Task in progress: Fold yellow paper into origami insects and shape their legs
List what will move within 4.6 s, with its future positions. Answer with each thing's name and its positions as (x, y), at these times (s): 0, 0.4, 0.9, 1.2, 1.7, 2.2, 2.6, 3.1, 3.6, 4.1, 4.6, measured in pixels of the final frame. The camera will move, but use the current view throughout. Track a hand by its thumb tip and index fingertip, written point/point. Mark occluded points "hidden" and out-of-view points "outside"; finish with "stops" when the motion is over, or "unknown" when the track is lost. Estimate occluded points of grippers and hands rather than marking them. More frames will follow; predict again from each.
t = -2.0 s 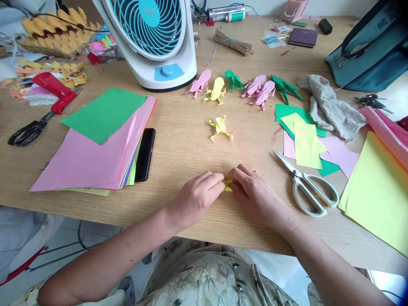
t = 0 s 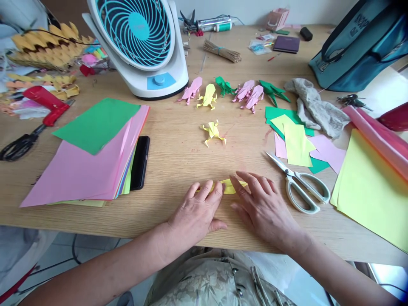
partly folded yellow origami insect: (227, 186) (227, 187) (223, 186) (228, 186) (219, 184) (217, 148) (222, 158) (220, 161) (219, 158) (221, 165) (222, 162)
left hand: (226, 224)/(223, 189) (230, 227)/(224, 186) (232, 229)/(223, 185) (230, 226)/(225, 186) (206, 185)/(204, 157) (230, 160)/(226, 150) (231, 165)/(227, 154) (229, 162)/(222, 161) (227, 159)/(221, 160) (229, 164)/(220, 167) (229, 162)/(218, 167)
right hand: (233, 203)/(230, 181) (235, 206)/(237, 179) (227, 215)/(225, 185) (248, 203)/(250, 179) (229, 191)/(227, 183) (212, 170)/(225, 163) (230, 162)/(228, 166) (223, 165)/(227, 171) (216, 172)/(225, 181) (221, 168)/(229, 180) (222, 166)/(229, 178)

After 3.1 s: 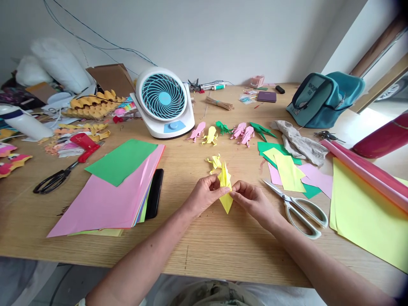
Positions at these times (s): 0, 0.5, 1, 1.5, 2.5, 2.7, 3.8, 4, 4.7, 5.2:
partly folded yellow origami insect: (226, 188) (224, 186) (227, 191) (227, 189) (218, 186) (220, 188) (228, 196) (230, 196) stops
left hand: (233, 189)/(227, 188) (231, 186)/(226, 187) (233, 191)/(226, 193) (233, 189)/(224, 194) (224, 184)/(218, 188) (227, 188)/(223, 190) (232, 200)/(225, 206) (234, 199)/(232, 206) (232, 198)/(231, 208) (230, 200)/(231, 205)
right hand: (228, 192)/(232, 197) (223, 198)/(231, 206) (227, 194)/(234, 205) (227, 193)/(234, 204) (233, 194)/(236, 204) (234, 193)/(236, 203) (234, 198)/(239, 192) (235, 196)/(239, 194) (236, 196)/(236, 198) (238, 200)/(236, 202)

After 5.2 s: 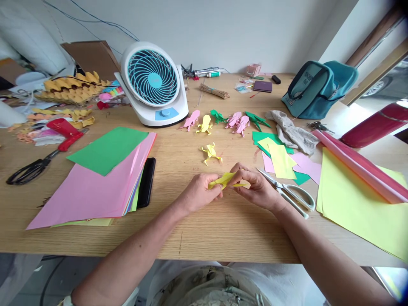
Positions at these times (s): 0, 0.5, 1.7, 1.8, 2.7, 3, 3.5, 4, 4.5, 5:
partly folded yellow origami insect: (225, 180) (224, 182) (222, 175) (223, 175) (220, 171) (223, 174) (226, 176) (226, 175) (228, 176) (224, 174)
left hand: (225, 187)/(225, 192) (223, 189)/(225, 195) (223, 180)/(221, 184) (223, 181)/(218, 187) (223, 177)/(220, 181) (225, 179)/(226, 177) (226, 179)/(229, 178) (226, 180)/(229, 180) (223, 180)/(229, 175) (226, 182)/(225, 188)
right hand: (233, 187)/(231, 189) (228, 187)/(226, 187) (232, 179)/(230, 180) (231, 180)/(230, 182) (233, 180)/(227, 177) (233, 179)/(231, 182) (230, 179)/(233, 186) (228, 178)/(228, 184) (228, 177)/(229, 181) (225, 179)/(227, 180)

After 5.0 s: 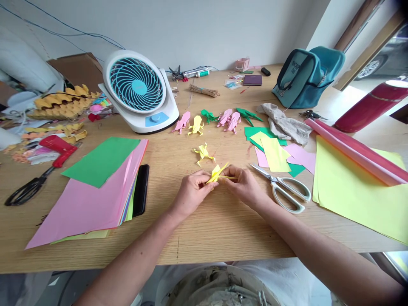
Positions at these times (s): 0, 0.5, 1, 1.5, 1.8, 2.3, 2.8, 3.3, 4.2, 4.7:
partly folded yellow origami insect: (215, 174) (214, 176) (209, 177) (209, 183) (207, 180) (205, 181) (211, 182) (217, 179) stops
left hand: (218, 183)/(218, 189) (217, 181)/(212, 190) (216, 181)/(215, 185) (219, 184)/(207, 193) (217, 182)/(214, 186) (215, 179)/(215, 181) (222, 182)/(214, 178) (219, 181)/(214, 182) (218, 179)/(214, 174) (213, 178)/(211, 173)
right hand: (216, 180)/(219, 181) (216, 181)/(219, 182) (218, 180)/(221, 183) (217, 183)/(221, 183) (221, 181)/(228, 184) (225, 175)/(219, 175) (218, 180)/(220, 178) (220, 177)/(223, 180) (216, 179)/(217, 181) (212, 183)/(221, 185)

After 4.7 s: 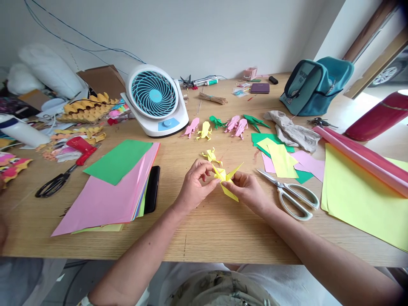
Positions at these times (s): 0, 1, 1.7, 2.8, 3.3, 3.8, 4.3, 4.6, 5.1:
left hand: (221, 180)/(219, 175) (222, 183)/(223, 186) (222, 184)/(223, 186) (217, 185)/(217, 189) (216, 182)/(217, 187) (219, 186)/(222, 187) (213, 178)/(222, 178) (226, 183)/(221, 187) (226, 181)/(220, 184)
right hand: (220, 184)/(228, 187) (222, 185)/(229, 188) (221, 188)/(227, 191) (223, 189)/(230, 192) (225, 188)/(230, 190) (225, 185)/(226, 189) (227, 179)/(230, 187) (225, 178)/(229, 183) (222, 182)/(225, 185)

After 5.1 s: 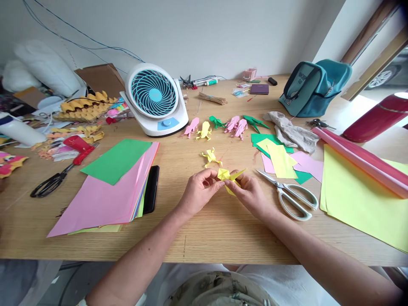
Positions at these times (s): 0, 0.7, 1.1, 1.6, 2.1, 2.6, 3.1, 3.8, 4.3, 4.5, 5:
partly folded yellow origami insect: (227, 178) (227, 181) (228, 179) (232, 175) (222, 180) (222, 184) (223, 182) (219, 184) (223, 185) stops
left hand: (226, 182)/(220, 185) (223, 182)/(221, 184) (222, 181)/(217, 187) (215, 174)/(216, 180) (218, 177)/(214, 179) (224, 182)/(218, 183) (226, 185)/(220, 181) (221, 185)/(217, 187) (220, 184)/(218, 188) (217, 185)/(216, 186) (222, 184)/(222, 178)
right hand: (223, 182)/(225, 185) (223, 184)/(224, 185) (225, 180)/(225, 185) (230, 176)/(229, 181) (223, 180)/(225, 183) (223, 182)/(224, 186) (227, 179)/(226, 184) (221, 186)/(225, 183) (226, 181)/(228, 182) (224, 185)/(228, 185) (223, 180)/(229, 182)

